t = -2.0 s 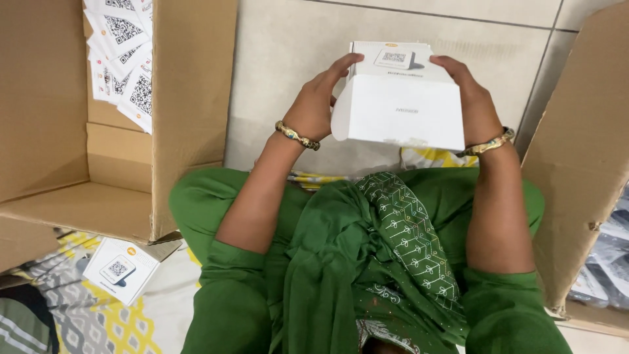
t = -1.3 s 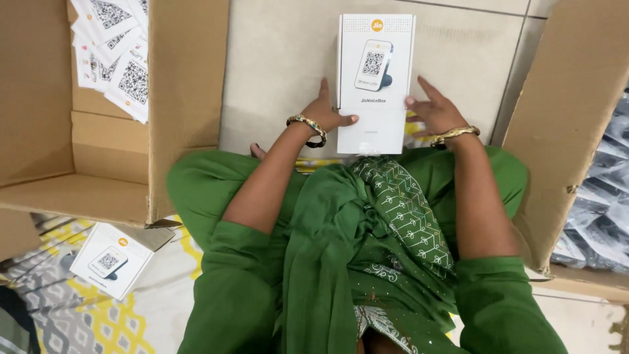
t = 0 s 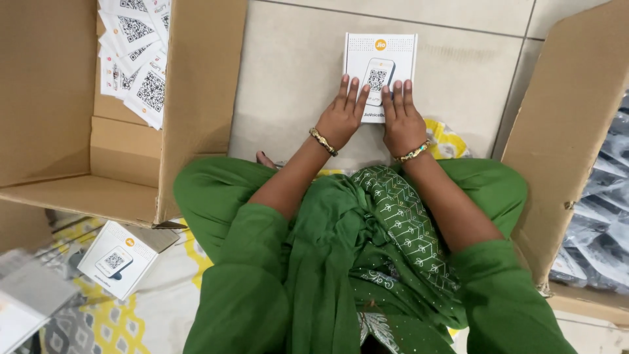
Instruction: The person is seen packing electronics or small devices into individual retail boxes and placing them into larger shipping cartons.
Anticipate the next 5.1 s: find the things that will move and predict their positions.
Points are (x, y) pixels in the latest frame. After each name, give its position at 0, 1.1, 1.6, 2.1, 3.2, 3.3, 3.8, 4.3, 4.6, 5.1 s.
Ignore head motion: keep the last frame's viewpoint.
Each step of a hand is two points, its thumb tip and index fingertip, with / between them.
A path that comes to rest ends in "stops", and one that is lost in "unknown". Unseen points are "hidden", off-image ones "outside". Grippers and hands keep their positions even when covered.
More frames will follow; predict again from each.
white JioVoiceBox retail box: (379, 77) outside hidden hidden hidden hidden hidden hidden hidden hidden
white JioVoiceBox retail box: hidden hidden (84, 307) (84, 307) (154, 184) (239, 131) (405, 85) (401, 92) (402, 94) (394, 107)
left hand: (354, 107)/(365, 84) outside (309, 61)/(301, 58) (116, 294)/(103, 291) (204, 229)/(178, 184) (263, 192)/(244, 145) (387, 126)/(382, 132) (382, 137)/(383, 132) (408, 159)/(401, 128) (390, 161)/(389, 130)
right hand: (393, 116)/(387, 90) outside (423, 22)/(426, 15) (171, 233)/(162, 217) (200, 196)/(238, 124) (273, 164)/(329, 105) (426, 103)/(436, 79) (394, 174)/(407, 114) (418, 139)/(417, 128) (484, 56)/(492, 47)

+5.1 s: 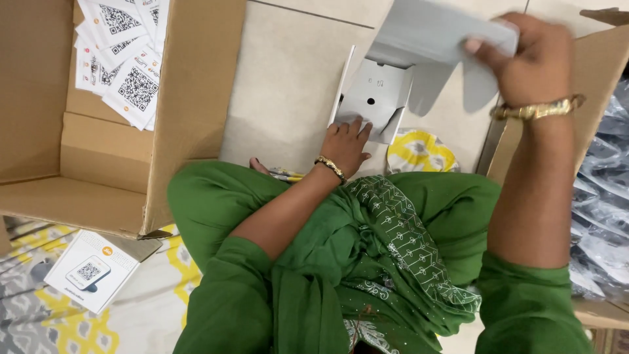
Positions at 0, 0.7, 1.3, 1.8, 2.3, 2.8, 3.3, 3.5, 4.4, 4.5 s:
white JioVoiceBox retail box: (374, 96) (372, 95) (383, 87) (383, 81) stops
plastic-wrapped QR speaker device: hidden hidden outside outside outside (530, 143) (392, 93) (393, 85) (372, 86) (372, 86)
left hand: (368, 157)/(368, 124) (354, 145)/(365, 137) (399, 144)/(386, 128) outside outside (521, 109)/(512, 101) (380, 81)/(355, 61) (383, 116)/(370, 72) (292, 68)/(286, 68) (152, 29)/(152, 31)
right hand: (474, 41)/(483, 31) (372, 120)/(371, 87) (452, 107)/(458, 91) outside outside (562, 105)/(565, 76) (405, 88)/(423, 66) (401, 87)/(424, 67) (312, 49)/(317, 27) (207, 18)/outside

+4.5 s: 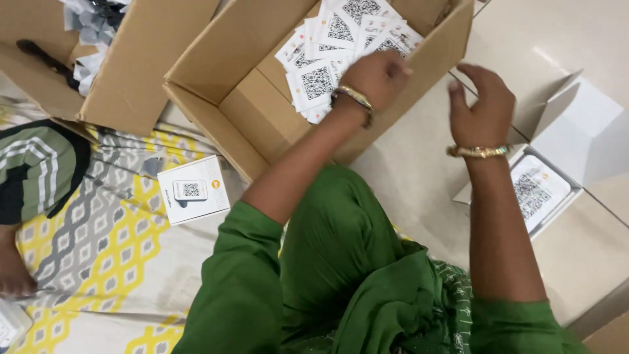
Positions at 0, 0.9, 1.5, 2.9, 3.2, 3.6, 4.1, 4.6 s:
white JioVoiceBox retail box: (531, 192) (531, 192) (531, 192) (539, 202) (539, 205) (542, 205) (543, 205) (510, 204)
white QR code card: (393, 47) (346, 39) (525, 197) (544, 212) (555, 218) (555, 218) (555, 218) hidden
left hand: (407, 71)/(401, 72) (341, 38)/(334, 15) (481, 201)/(498, 165) (496, 239)/(513, 200) (471, 202)/(470, 160) (500, 196)/(550, 156) (491, 198)/(542, 157) (451, 200)/(480, 190)
right hand: (454, 86)/(461, 69) (366, 44)/(370, 27) (527, 213)/(556, 202) (556, 217)/(595, 197) (543, 222)/(594, 203) (549, 223)/(599, 203) (549, 229)/(603, 204) (527, 272)/(521, 218)

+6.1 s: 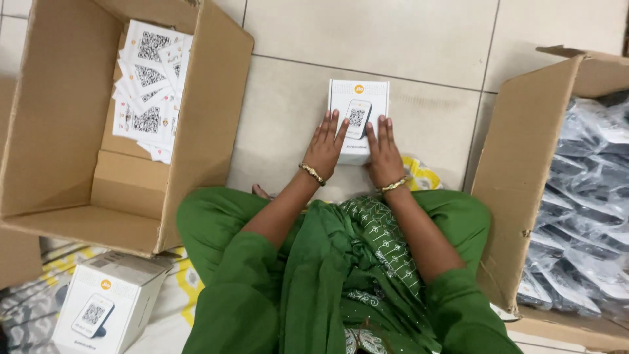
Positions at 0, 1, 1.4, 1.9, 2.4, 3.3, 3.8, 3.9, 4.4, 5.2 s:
white JioVoiceBox retail box: (358, 118) outside hidden hidden hidden hidden hidden hidden hidden hidden
white JioVoiceBox retail box: (103, 310) (103, 310) (103, 310) (103, 310) (131, 293) (358, 123) (377, 136) (374, 136) (373, 134) (370, 152)
left hand: (331, 149)/(345, 119) outside (284, 87)/(277, 73) (95, 316)/(72, 319) (139, 323)/(158, 301) (337, 154)/(334, 157) (349, 169)/(344, 164) (349, 169)/(346, 164) (348, 196)/(359, 164) (347, 192)/(354, 175)
right hand: (369, 158)/(369, 122) outside (378, 54)/(378, 53) (150, 231)/(139, 216) (171, 295)/(148, 262) (390, 123)/(405, 91) (400, 132)/(422, 102) (383, 182)/(394, 128) (381, 174)/(380, 162) (461, 70)/(483, 44)

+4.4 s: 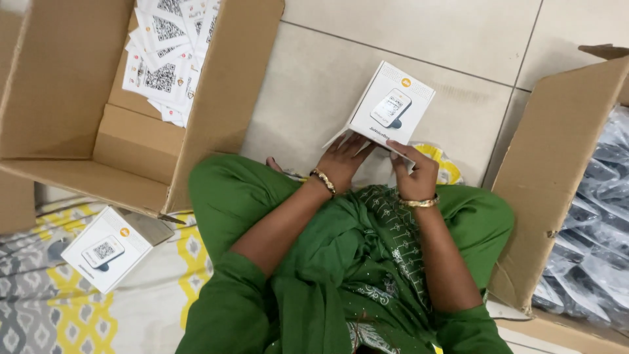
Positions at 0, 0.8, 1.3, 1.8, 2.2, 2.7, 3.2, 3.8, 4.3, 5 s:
white JioVoiceBox retail box: (391, 108) (389, 127) (387, 131) (388, 130) (388, 131) (385, 127) (373, 125) (387, 111) stops
plastic-wrapped QR speaker device: hidden hidden hidden hidden hidden hidden (594, 228) (594, 228) (587, 243) (554, 240)
left hand: (356, 176)/(371, 141) (355, 171)/(365, 154) (357, 165)/(362, 156) (355, 160)/(357, 153) (350, 165)/(355, 156) (352, 164)/(356, 162) (359, 160)/(364, 133) (550, 208)/(563, 194) (587, 252)/(608, 246) (628, 237)/(619, 194)
right hand: (395, 154)/(395, 141) (510, 31)/outside (389, 126)/(402, 97) (371, 156)/(378, 114) (368, 160)/(381, 113) (382, 134)/(379, 104) (369, 135)/(373, 115) (614, 245)/outside (579, 234)/outside outside

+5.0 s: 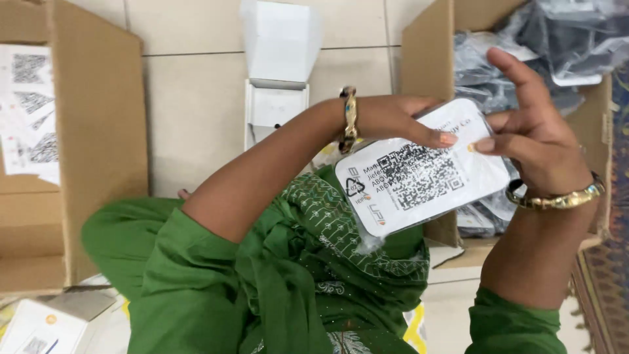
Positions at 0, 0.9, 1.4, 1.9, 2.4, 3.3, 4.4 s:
plastic-wrapped QR speaker device: (423, 169) (291, 117) (289, 113) (289, 109) (284, 104) (284, 104) hidden
white QR code card: (41, 149) (41, 149) (41, 149) (41, 149) (41, 149) outside (232, 94)
left hand: (450, 143)/(452, 114) (275, 117)/(247, 88) (277, 119)/(262, 93) (276, 117)/(261, 91) (237, 115)/(228, 109) outside (211, 113)/(177, 65)
right hand: (486, 147)/(493, 55) (296, 102)/(312, 83) (288, 111)/(297, 87) (279, 113)/(286, 84) (263, 116)/(272, 83) (19, 147)/(6, 129) (260, 87)/(268, 48)

